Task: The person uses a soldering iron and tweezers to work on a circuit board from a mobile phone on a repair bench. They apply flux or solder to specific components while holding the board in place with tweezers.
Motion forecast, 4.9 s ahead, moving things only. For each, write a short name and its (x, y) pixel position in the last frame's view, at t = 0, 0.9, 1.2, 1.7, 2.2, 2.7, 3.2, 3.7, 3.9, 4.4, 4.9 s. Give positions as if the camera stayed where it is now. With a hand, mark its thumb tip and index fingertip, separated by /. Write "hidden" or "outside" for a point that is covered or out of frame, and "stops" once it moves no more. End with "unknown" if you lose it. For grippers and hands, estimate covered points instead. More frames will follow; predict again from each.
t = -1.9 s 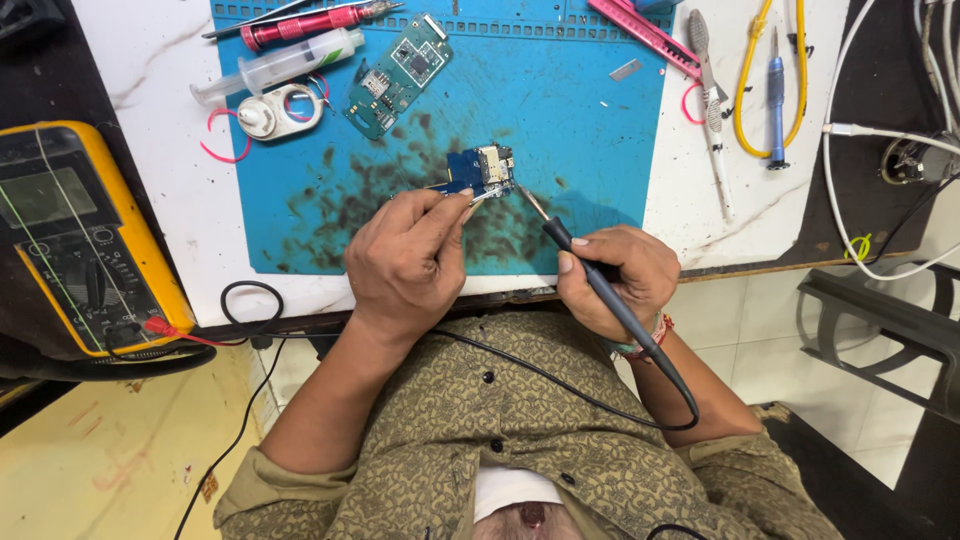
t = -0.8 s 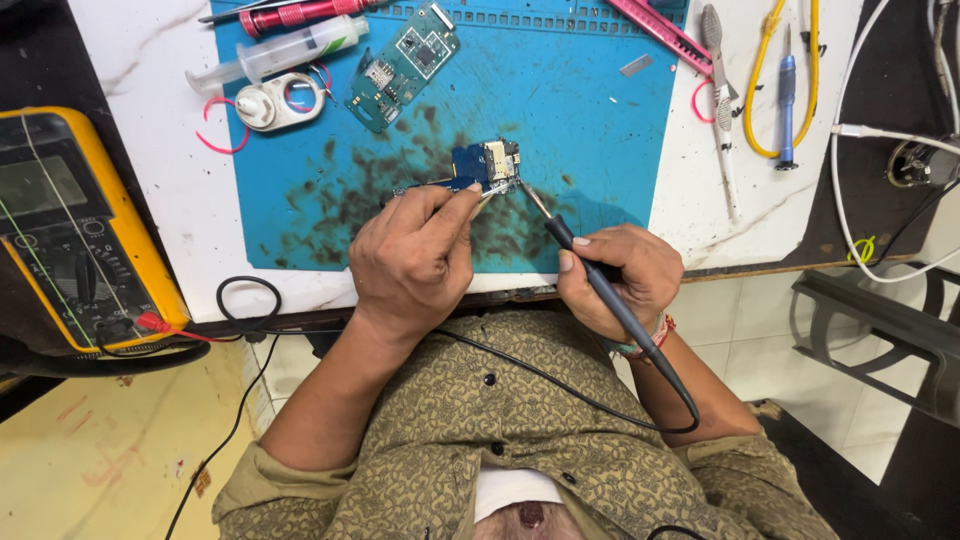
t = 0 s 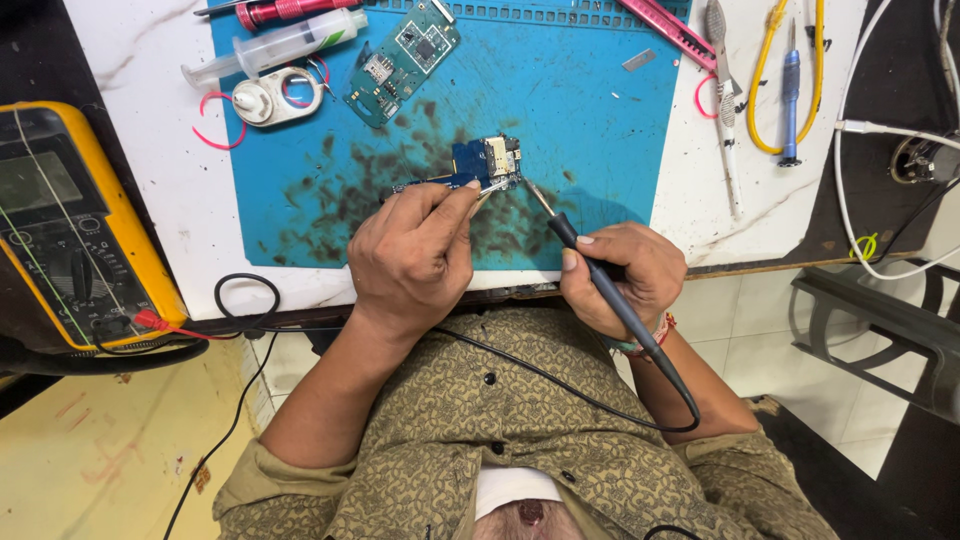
left hand: (469, 208)/(473, 187) (468, 213)/(473, 189) (468, 215)/(473, 191) (458, 218)/(462, 197) stops

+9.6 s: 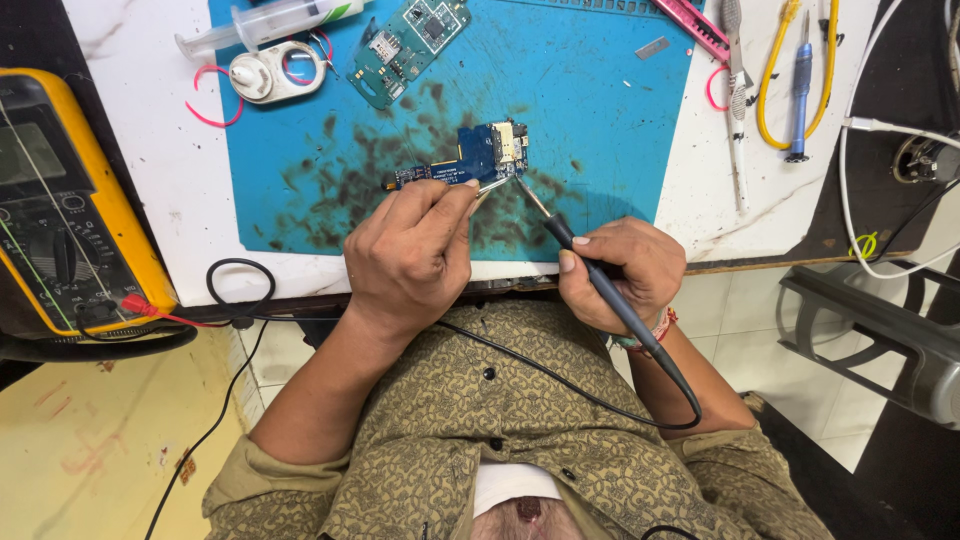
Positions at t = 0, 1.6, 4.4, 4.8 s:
dark-handled soldering iron: (593, 270) (601, 266) (607, 263) (608, 246)
metal tweezers: (477, 193) (479, 192) hidden (345, 143)
left hand: (466, 205)/(470, 181) (470, 203)/(471, 180) (323, 64)/(309, 23) (333, 173)/(318, 153)
right hand: (568, 246)/(582, 244) (580, 239)/(596, 234) (585, 234)/(599, 228) (590, 223)/(605, 217)

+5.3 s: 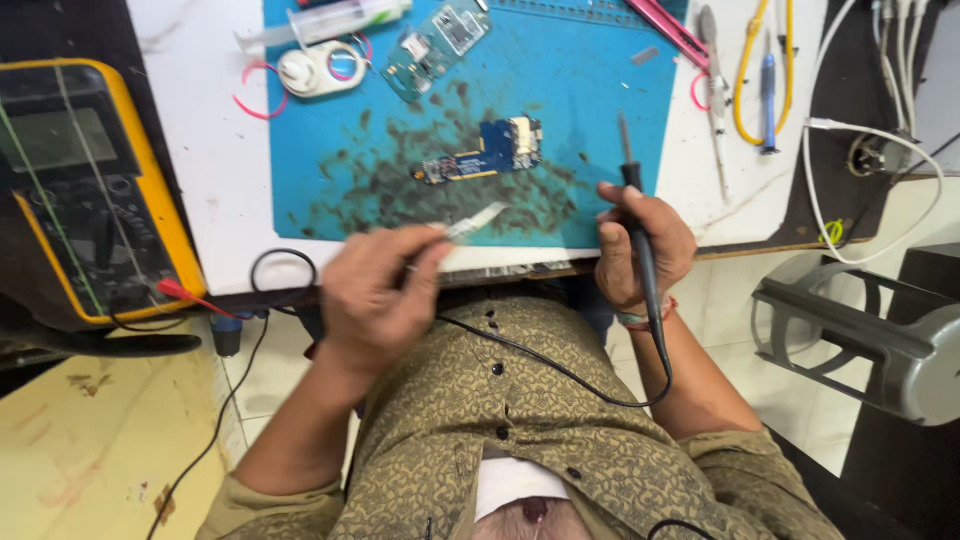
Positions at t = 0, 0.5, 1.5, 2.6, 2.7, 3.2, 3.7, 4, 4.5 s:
dark-handled soldering iron: (639, 229) (650, 234) (645, 251) (633, 257) (631, 256) (631, 255) (630, 260) stops
metal tweezers: (456, 231) (500, 266) (508, 195) (523, 193) (523, 191) (526, 193) (510, 201) stops
left hand: (441, 247)/(436, 235) (498, 291)/(500, 278) (536, 189)/(528, 184) (550, 183)/(539, 177) (550, 182)/(539, 176) (552, 182)/(541, 178) (538, 190)/(526, 186) stops
right hand: (615, 228)/(630, 194) (628, 220)/(636, 198) (616, 228)/(634, 216) (607, 231)/(624, 224) (606, 231)/(623, 224) (604, 230)/(621, 223) (605, 237)/(622, 230) (603, 239)/(619, 232) (598, 240)/(615, 233)

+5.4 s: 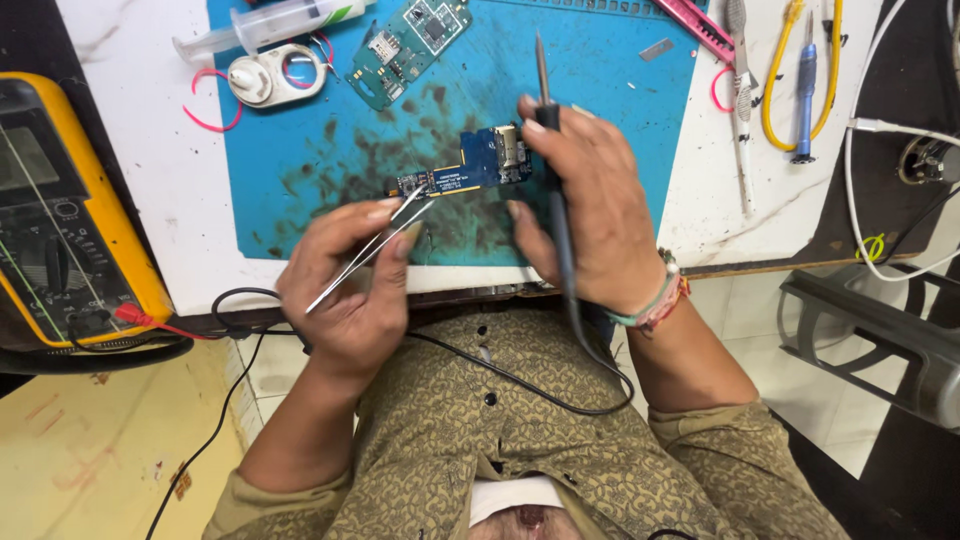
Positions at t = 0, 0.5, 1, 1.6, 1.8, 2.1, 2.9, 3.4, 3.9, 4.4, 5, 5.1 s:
dark-handled soldering iron: (555, 177) (543, 179) (604, 268) (597, 278) (597, 280) (594, 277) (594, 281) (593, 281) (591, 280) (588, 283) (583, 288) (582, 289)
metal tweezers: (369, 252) (373, 267) (438, 243) (449, 236) (451, 238) (451, 235) (452, 237) (452, 243) (455, 240) (459, 283) (459, 258) (458, 259)
left hand: (404, 233)/(377, 219) (406, 245)/(391, 221) (469, 229)/(464, 213) (477, 223)/(473, 209) (479, 224)/(473, 211) (479, 225)/(472, 212) (479, 223)/(473, 211) (485, 230)/(476, 218) (484, 228)/(476, 216) (487, 264)/(484, 251) (483, 243)/(480, 234) (484, 242)/(479, 232)
right hand: (518, 202)/(535, 127) (495, 194)/(521, 128) (577, 252)/(588, 222) (564, 252)/(577, 246) (563, 253)/(577, 246) (561, 253)/(575, 246) (562, 254)/(576, 247) (559, 253)/(574, 246) (558, 253)/(573, 247) (558, 256)/(573, 250) (550, 261)/(566, 257) (550, 261)/(566, 257)

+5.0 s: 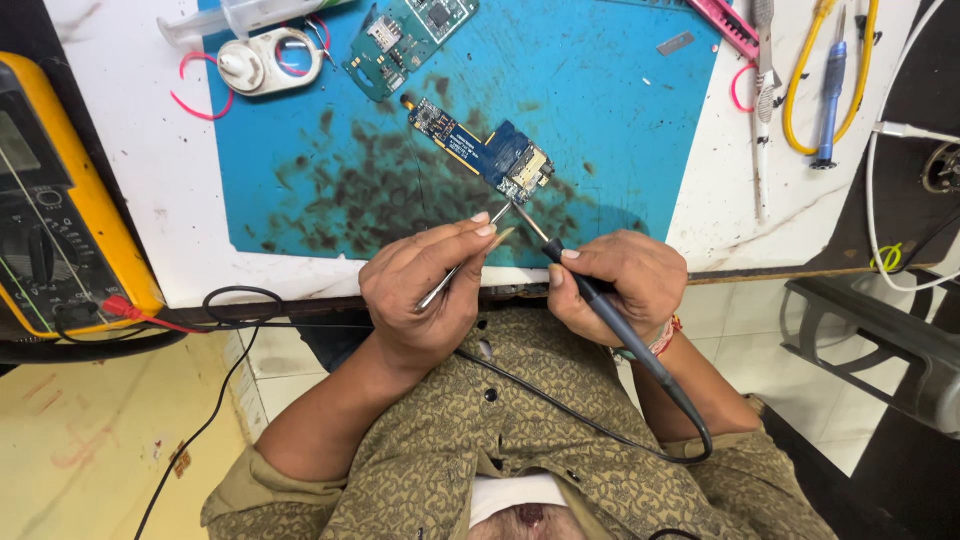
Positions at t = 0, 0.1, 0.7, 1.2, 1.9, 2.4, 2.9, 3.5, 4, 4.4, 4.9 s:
metal tweezers: (462, 258) (461, 259) (461, 261) (463, 258) (456, 255) (470, 238) stops
left hand: (487, 243)/(484, 233) (488, 242)/(484, 232) (491, 244)/(483, 234) (491, 242)/(483, 235) (485, 244)/(478, 221) (492, 228)/(490, 208) stops
right hand: (556, 262)/(573, 258) (556, 261)/(573, 258) (558, 259)/(576, 257) (557, 259)/(575, 257) (583, 259)/(598, 259) (573, 255)/(588, 257) stops

